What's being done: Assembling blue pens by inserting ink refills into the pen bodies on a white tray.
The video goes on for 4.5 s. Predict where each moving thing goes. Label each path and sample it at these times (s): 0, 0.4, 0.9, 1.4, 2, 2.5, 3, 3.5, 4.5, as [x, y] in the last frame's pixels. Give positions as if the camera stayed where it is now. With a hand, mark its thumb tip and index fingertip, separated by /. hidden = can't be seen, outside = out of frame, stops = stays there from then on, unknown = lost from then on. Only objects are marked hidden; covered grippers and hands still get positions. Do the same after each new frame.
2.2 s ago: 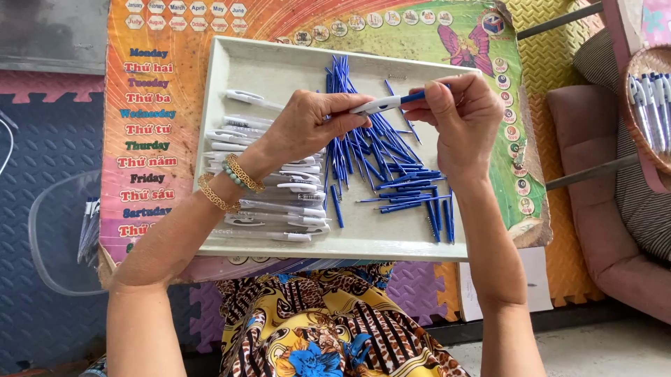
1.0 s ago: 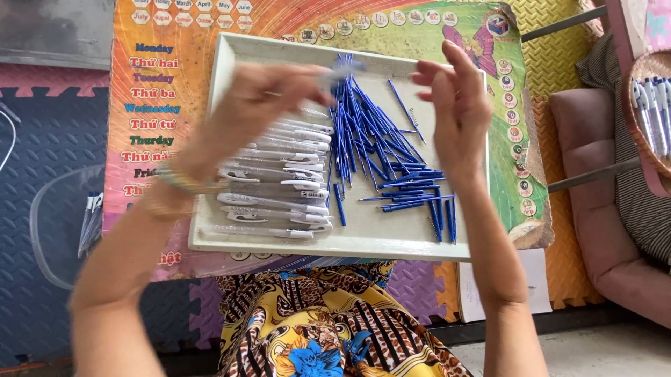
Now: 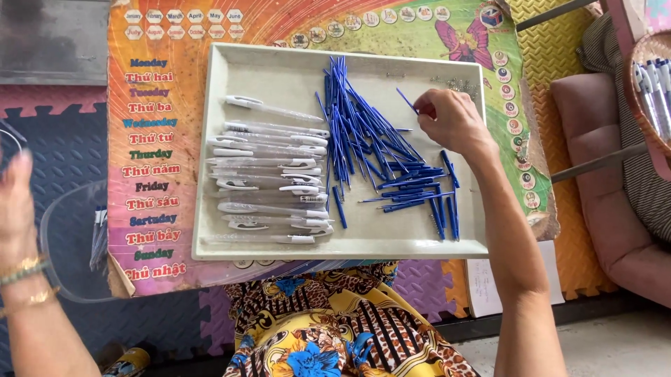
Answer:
thin blue ink refill: [415, 109] [485, 110] [477, 122] [481, 119] [469, 112] [445, 109] [452, 82] [426, 65] hidden
small metal spring: hidden [418, 109] [424, 114] [428, 114] [428, 112] [399, 116] [383, 86] [368, 81] hidden
clear pen barrel with white clip: [275, 109] [275, 109] [275, 109] [275, 109] [275, 109] [270, 102] [291, 71] [345, 89] [345, 79]
left hand: [31, 160]/[8, 141] [367, 89]/[386, 80] [421, 112]/[420, 110] [422, 111]/[428, 112] [418, 114]/[425, 104] [253, 105]/[254, 95] [306, 63]/[298, 23] [361, 101]/[362, 77] [356, 95]/[364, 58]
right hand: [425, 119]/[419, 108] [475, 113]/[487, 107] [471, 121]/[479, 119] [477, 118]/[486, 119] [450, 113]/[460, 106] [432, 114]/[445, 106] [424, 85]/[444, 74] [393, 74]/[411, 64] [396, 130]/[398, 118]

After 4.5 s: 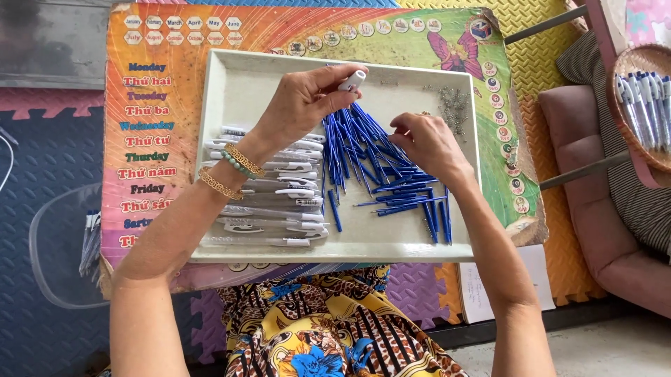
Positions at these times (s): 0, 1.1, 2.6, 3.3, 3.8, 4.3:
clear pen barrel with white clip: [344, 88] [340, 95] [358, 110] stops
blue pen plunger: hidden [385, 109] [422, 94] [415, 95] [411, 99] [407, 99]
left hand: [354, 104]/[362, 69] [348, 108]/[354, 82] [364, 123]/[382, 94] [361, 123]/[378, 94] [362, 125]/[378, 98] [366, 124]/[380, 103]
right hand: [392, 137]/[393, 126] [390, 131]/[391, 132] [406, 113]/[422, 79] [403, 98]/[410, 87] [419, 96]/[418, 86] [403, 98]/[405, 85]

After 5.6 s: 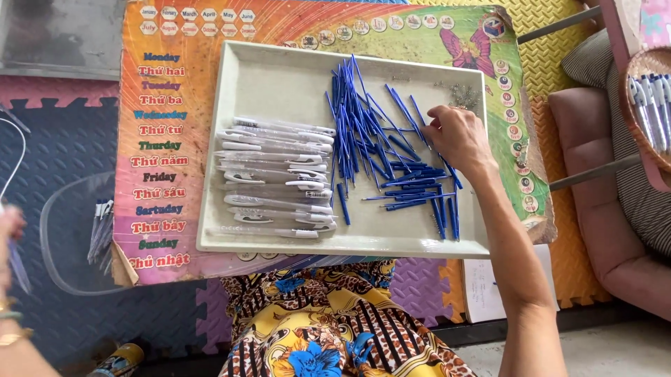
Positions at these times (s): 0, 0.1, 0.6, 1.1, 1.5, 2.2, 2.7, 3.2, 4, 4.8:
clear pen barrel with white clip: [15, 257] [34, 244] [92, 247] [105, 249] [108, 244] hidden hidden hidden hidden hidden
thin blue ink refill: [421, 117] [421, 117] [421, 117] [421, 117] [438, 116] [410, 79] [389, 115] [470, 112] [445, 115] [440, 121]
small metal spring: hidden hidden hidden hidden hidden hidden hidden [381, 114] [389, 115] [391, 132]
clear pen barrel with white clip: [283, 125] [283, 125] [283, 125] [283, 125] [283, 125] [283, 125] hidden hidden hidden [296, 132]
left hand: [17, 193]/[28, 197] [45, 226]/[44, 225] [100, 236]/[84, 216] [116, 241]/[97, 226] [122, 242]/[100, 219] [72, 206]/[46, 192] [362, 113]/[369, 96] [374, 109]/[379, 95] [380, 109]/[380, 90] [296, 137]/[293, 126]
right hand: [427, 131]/[431, 116] [429, 129]/[432, 112] [437, 131]/[435, 116] [440, 129]/[435, 112] [445, 134]/[438, 114] [413, 86]/[413, 80] [389, 125]/[388, 110] [461, 106]/[478, 109] [433, 114]/[444, 110] [437, 121]/[449, 117]

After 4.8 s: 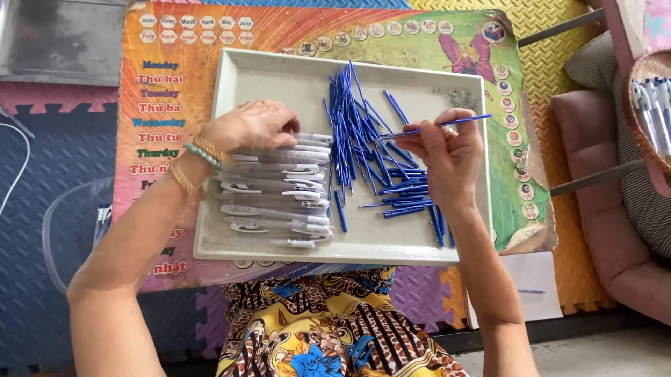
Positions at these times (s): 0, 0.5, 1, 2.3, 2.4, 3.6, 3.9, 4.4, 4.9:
thin blue ink refill: [435, 127] [415, 124] [418, 105] [362, 109] [364, 112] hidden hidden hidden hidden
small metal spring: [387, 137] [366, 132] [378, 123] hidden hidden hidden hidden hidden hidden
clear pen barrel with white clip: [294, 137] [312, 132] [343, 132] [360, 110] [361, 113] [362, 130] [361, 126] stops
blue pen plunger: hidden hidden hidden [405, 138] [409, 133] [421, 108] [419, 108] [412, 108] [406, 104]
left hand: [294, 142]/[291, 131] [316, 134]/[314, 125] [335, 137]/[351, 124] [348, 116]/[368, 92] [349, 116]/[368, 93] [357, 142]/[375, 111] stops
right hand: [432, 126]/[444, 122] [405, 125]/[418, 119] [389, 111]/[395, 109] [407, 152]/[408, 140] [407, 144]/[408, 133] [436, 106]/[434, 88] [429, 104]/[429, 96] [416, 105]/[417, 104] [418, 106]/[417, 91]

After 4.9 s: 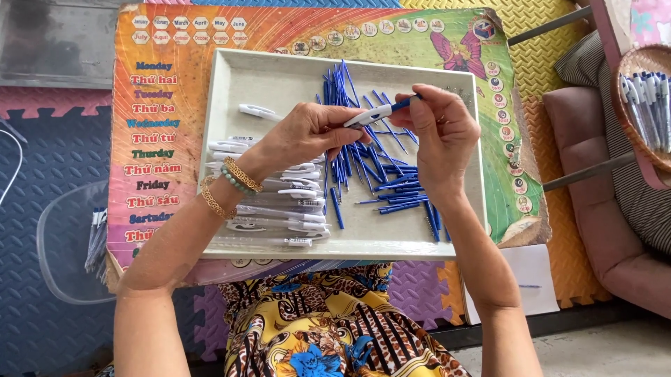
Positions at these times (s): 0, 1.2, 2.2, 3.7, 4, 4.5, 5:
clear pen barrel with white clip: [358, 120] [351, 109] [77, 228] hidden hidden hidden hidden
blue pen plunger: [406, 102] [380, 92] hidden hidden hidden hidden hidden
thin blue ink refill: hidden hidden [402, 113] [520, 145] [513, 138] [492, 134] [469, 133]
small metal spring: hidden hidden hidden hidden [434, 129] [446, 135] [426, 140]
left hand: [355, 135]/[371, 106] [339, 104]/[353, 123] [85, 229]/[70, 220] [425, 116]/[438, 106] [428, 130]/[436, 127] [441, 138]/[452, 129] [260, 118]/[265, 109]
right hand: [418, 103]/[417, 88] [379, 113]/[374, 88] [417, 128]/[412, 121] [510, 143]/[515, 142] [504, 134]/[508, 134] [481, 131]/[486, 130] [468, 131]/[473, 130]

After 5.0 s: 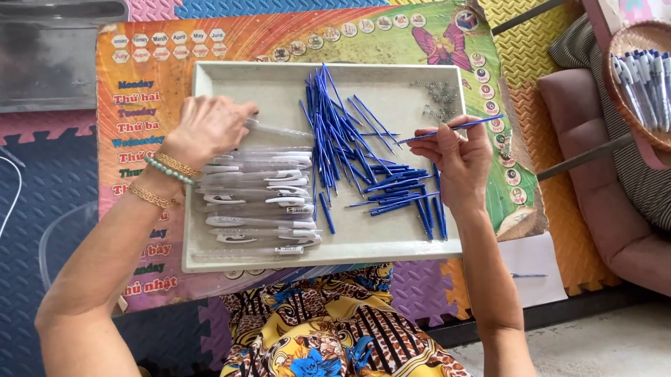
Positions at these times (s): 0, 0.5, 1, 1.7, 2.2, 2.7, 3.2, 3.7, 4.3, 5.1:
thin blue ink refill: [449, 130] [445, 123] [449, 83] [424, 79] hidden hidden hidden hidden hidden hidden
small metal spring: [407, 140] [399, 136] [383, 95] [367, 100] hidden hidden hidden hidden hidden hidden
clear pen barrel with white clip: [264, 128] [259, 106] [321, 94] [332, 115] [329, 100] [326, 106] [338, 122] [342, 126] [341, 122] [338, 119]
blue pen plunger: hidden hidden hidden hidden hidden [378, 145] [407, 109] [399, 102] [395, 103] [394, 98]
left hand: [242, 127]/[247, 118] [260, 91]/[247, 86] [322, 102]/[329, 83] [338, 118]/[348, 102] [321, 107]/[333, 79] [328, 117]/[338, 88] [340, 132]/[354, 105] [342, 137]/[358, 107] [337, 136]/[353, 109] [336, 130]/[352, 103]
right hand: [448, 129]/[453, 126] [441, 123]/[446, 119] [433, 85]/[447, 77] [405, 86]/[418, 75] [362, 158]/[357, 153] [380, 144]/[379, 120] [416, 102]/[420, 96] [400, 97]/[408, 89] [400, 97]/[394, 91] [406, 86]/[400, 97]

